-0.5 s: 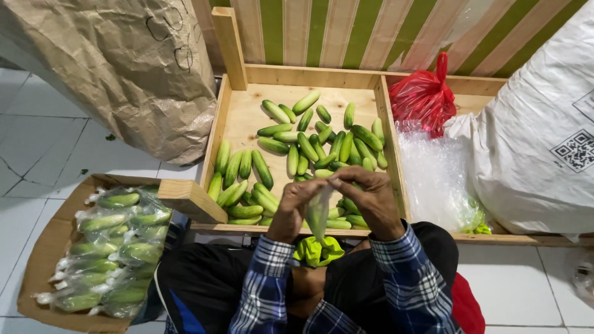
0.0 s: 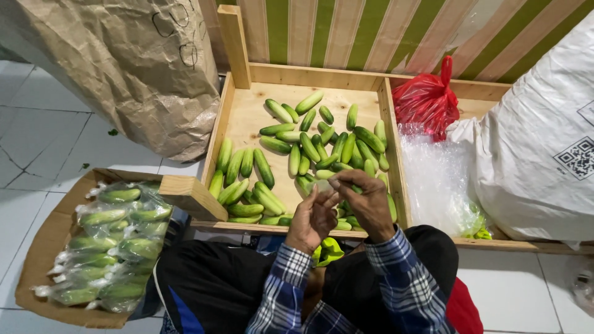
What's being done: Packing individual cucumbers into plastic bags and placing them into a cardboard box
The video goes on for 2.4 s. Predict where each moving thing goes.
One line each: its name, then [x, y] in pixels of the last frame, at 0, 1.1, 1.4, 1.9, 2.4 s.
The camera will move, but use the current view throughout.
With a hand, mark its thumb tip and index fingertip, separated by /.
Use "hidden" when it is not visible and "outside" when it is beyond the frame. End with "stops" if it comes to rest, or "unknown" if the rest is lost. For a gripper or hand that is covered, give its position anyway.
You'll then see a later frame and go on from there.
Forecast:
clear plastic bag with cucumber: [323, 193] [317, 186] [321, 197] [316, 201] [310, 203]
left hand: [315, 183]/[335, 188] [302, 192]/[304, 188] [313, 188]/[314, 183] [308, 194]/[307, 192] [303, 199]/[302, 199]
right hand: [330, 183]/[332, 176] [320, 206]/[320, 203] [322, 186]/[320, 184] [312, 187]/[317, 182] [305, 203]/[306, 191]

